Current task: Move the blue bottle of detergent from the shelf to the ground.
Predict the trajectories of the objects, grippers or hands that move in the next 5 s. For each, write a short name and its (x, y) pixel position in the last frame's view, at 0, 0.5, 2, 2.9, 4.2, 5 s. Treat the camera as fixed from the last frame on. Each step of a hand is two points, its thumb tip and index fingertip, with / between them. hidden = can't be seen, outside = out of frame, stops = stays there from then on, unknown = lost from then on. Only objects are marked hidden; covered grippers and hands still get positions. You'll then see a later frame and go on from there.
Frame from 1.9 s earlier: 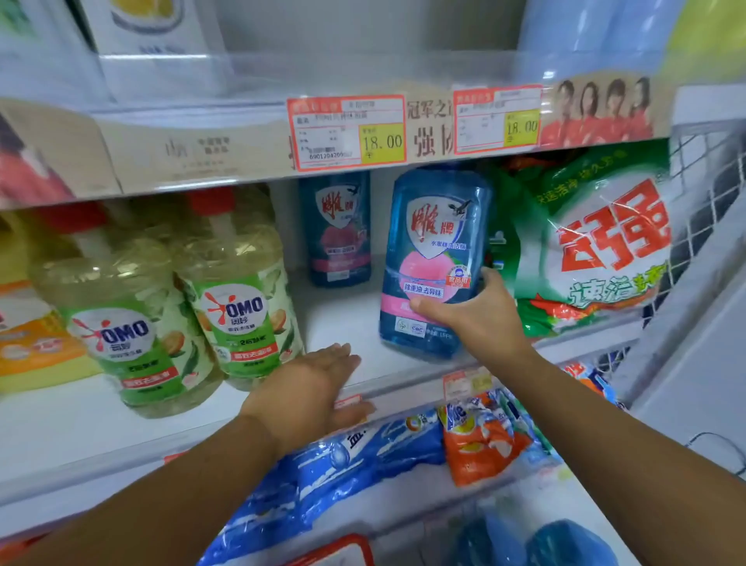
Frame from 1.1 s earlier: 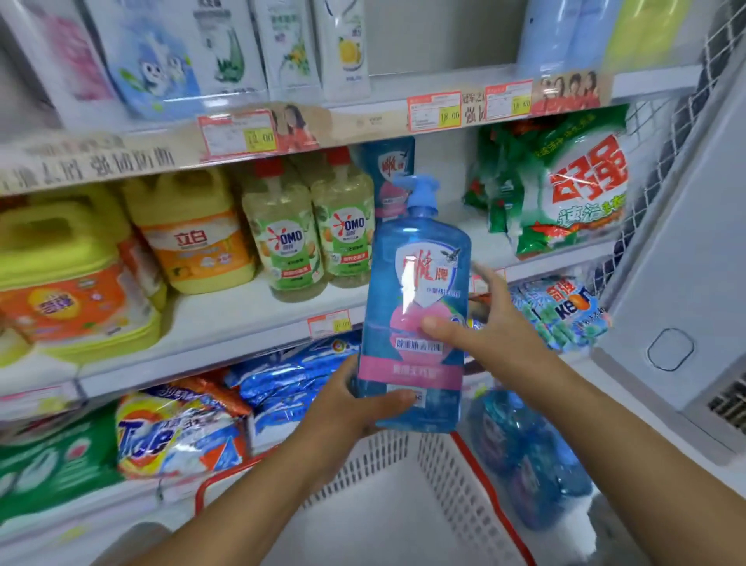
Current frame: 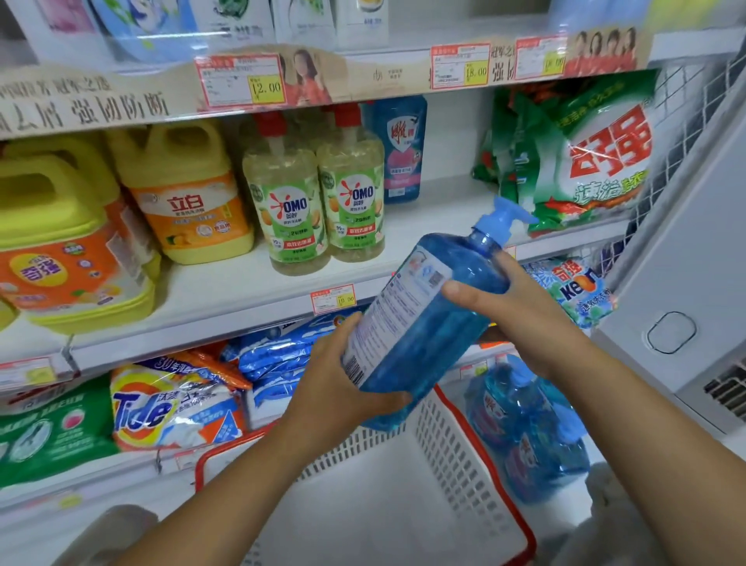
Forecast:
blue detergent pump bottle: (422, 321) (400, 353) (397, 347) (488, 177) (467, 142) (453, 128)
left hand: (415, 400)/(375, 312) (380, 426)/(382, 368) (405, 395)/(393, 355) (481, 224)/(459, 237) (426, 281)/(419, 260) (424, 279)/(416, 256)
right hand: (444, 290)/(451, 248) (455, 320)/(451, 269) (441, 318)/(456, 246) (478, 211)/(475, 212) (446, 184)/(483, 159) (429, 165)/(445, 154)

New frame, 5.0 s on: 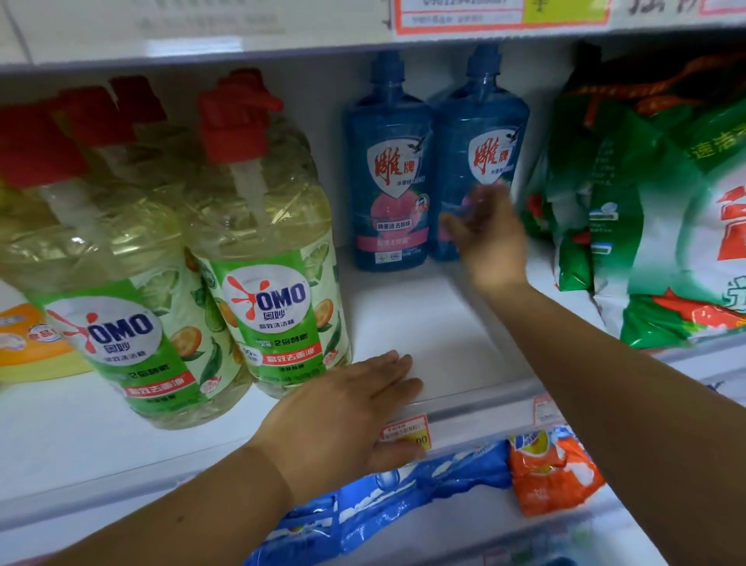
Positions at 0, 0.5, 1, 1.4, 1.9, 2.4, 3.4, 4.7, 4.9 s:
blue detergent pump bottle: (480, 163) (461, 179) stops
blue detergent pump bottle: (389, 181) (389, 181) (365, 194) (400, 215) (616, 293) hidden hidden hidden hidden
left hand: (416, 448)/(409, 380) (414, 446)/(409, 381) (414, 445)/(408, 383) (418, 446)/(412, 385) (445, 477)/(429, 339) unknown
right hand: (441, 217)/(468, 199) (389, 243)/(399, 230) (358, 252)/(405, 199) (383, 253)/(436, 201) (527, 305)/(548, 271) unknown

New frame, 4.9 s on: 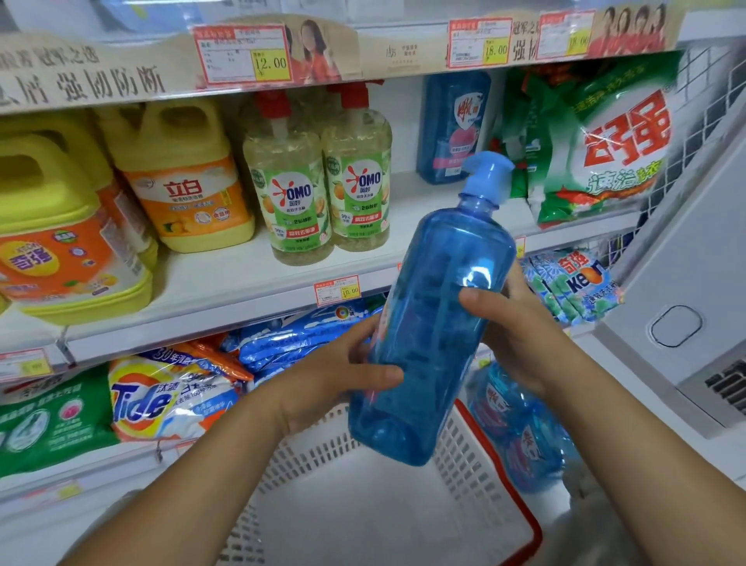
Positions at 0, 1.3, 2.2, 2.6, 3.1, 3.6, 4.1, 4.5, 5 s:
blue detergent pump bottle: (431, 327) (445, 291) (446, 154) (433, 142) (417, 132) (408, 129) (416, 128) stops
left hand: (417, 383)/(416, 326) (449, 345)/(419, 308) (396, 278)/(394, 251) (397, 281)/(391, 253) (398, 280)/(391, 251) (397, 280)/(392, 253) (405, 282)/(407, 247) (510, 451)/(486, 404) (502, 461)/(484, 413)
right hand: (455, 300)/(459, 237) (440, 302)/(466, 246) (436, 179)/(465, 134) (424, 178)/(449, 137) (399, 183)/(441, 144) (396, 179)/(430, 162) (507, 220)/(511, 207) (575, 425)/(604, 407) (538, 445)/(574, 421)

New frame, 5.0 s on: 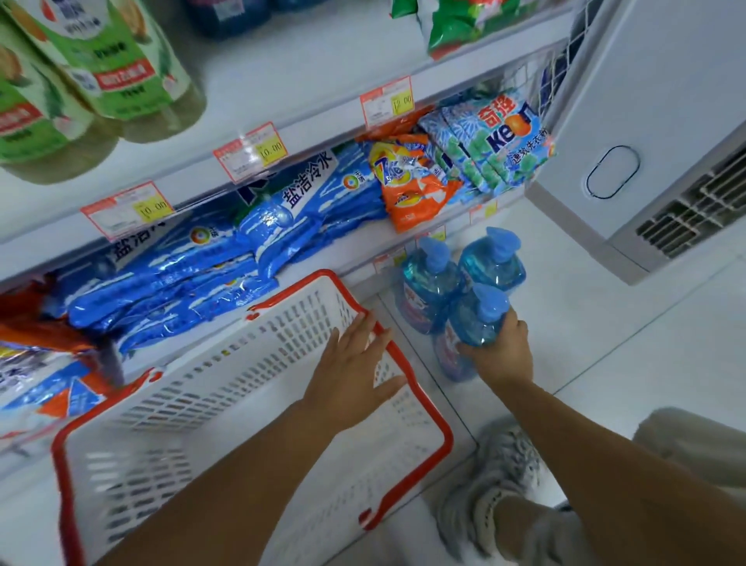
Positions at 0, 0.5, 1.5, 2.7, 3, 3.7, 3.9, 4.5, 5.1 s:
blue detergent pump bottle: (470, 334) (485, 272) outside outside outside stops
blue detergent pump bottle: (428, 288) (428, 288) (428, 288) (428, 288) (428, 288) (426, 289) (429, 291) (422, 188) outside
left hand: (406, 374)/(389, 322) (449, 357)/(447, 284) (225, 177)/(214, 131) (229, 181)/(210, 133) (228, 167)/(209, 108) (366, 311)/(350, 275) (368, 309)/(348, 269) (419, 269)/(406, 204) (293, 124)/(267, 46)
right hand: (453, 341)/(493, 306) (512, 286)/(509, 182) outside (228, 7)/outside (364, 53)/(371, 21) (410, 300)/(441, 261) (418, 294)/(441, 254) (453, 129)/outside outside

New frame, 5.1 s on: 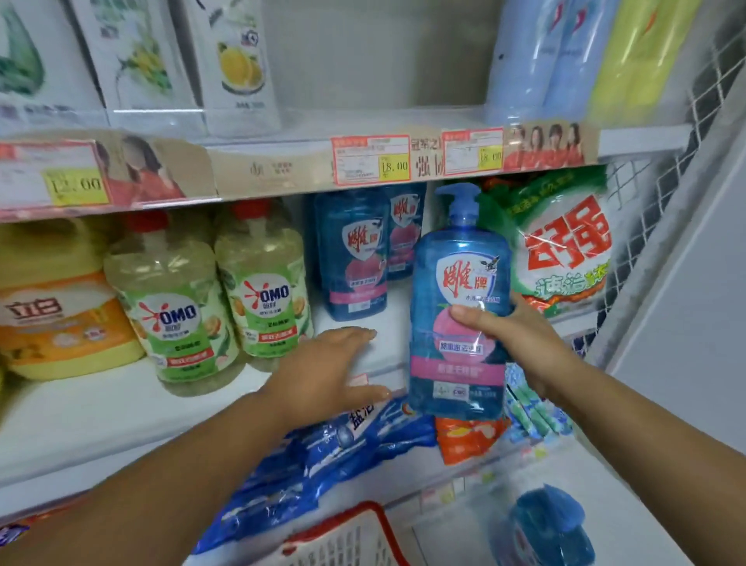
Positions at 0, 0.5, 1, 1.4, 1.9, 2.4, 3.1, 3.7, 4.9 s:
blue detergent pump bottle: (459, 317) (435, 255) (425, 244) (419, 237) (412, 243) stops
blue detergent pump bottle: (543, 533) (543, 533) (543, 533) (543, 533) (543, 533) (538, 539) (519, 513) (422, 458) (387, 269)
left hand: (392, 392)/(378, 326) (360, 404)/(354, 363) (358, 405)/(354, 362) (358, 407)/(354, 361) (383, 408)/(384, 358) outside/(412, 543) outside/(482, 510) (431, 548)/(400, 440) (293, 424)/(280, 388)
right hand: (454, 315)/(462, 292) (429, 266)/(444, 237) (420, 287)/(444, 242) (412, 278)/(433, 240) (577, 395)/(572, 385) (530, 562)/(574, 521) (552, 556)/(538, 455) (404, 490)/(424, 416) (387, 249)/(386, 252)

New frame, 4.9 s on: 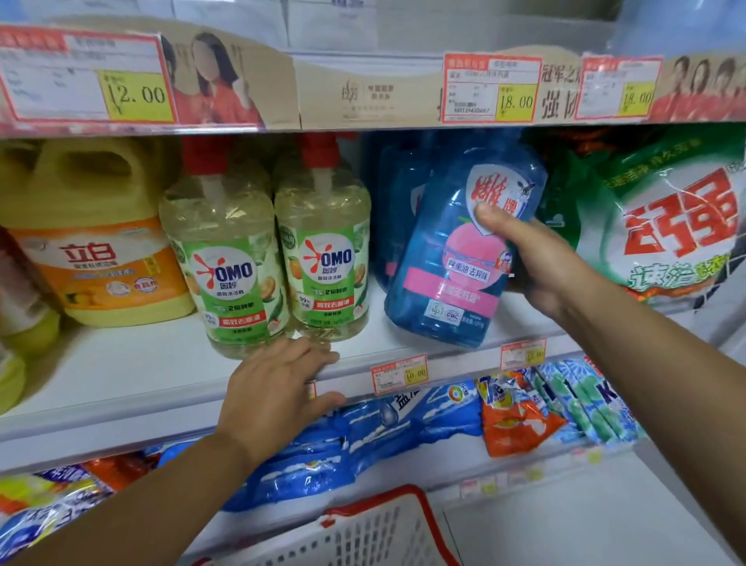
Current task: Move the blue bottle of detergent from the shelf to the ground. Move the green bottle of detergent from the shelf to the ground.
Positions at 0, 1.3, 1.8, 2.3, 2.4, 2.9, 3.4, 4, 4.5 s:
blue detergent pump bottle: (464, 239) (446, 238) stops
green OMO detergent bottle: (325, 251) (325, 251) (332, 257) (322, 273) (317, 308) (312, 484) (345, 518) (332, 526) (360, 501)
left hand: (343, 401)/(330, 360) (345, 390)/(339, 351) (266, 407)/(257, 360) (276, 420)/(260, 342) (283, 473)/(273, 341) outside/(275, 471) outside/(315, 551) outside outside/(280, 499)
right hand: (473, 214)/(463, 220) (471, 264)/(504, 241) (286, 250)/(363, 189) (289, 217)/(323, 201) (277, 254)/(312, 234) (192, 544)/(364, 331) (348, 554)/(383, 378) (358, 534)/(374, 397) (396, 497)/(411, 406)

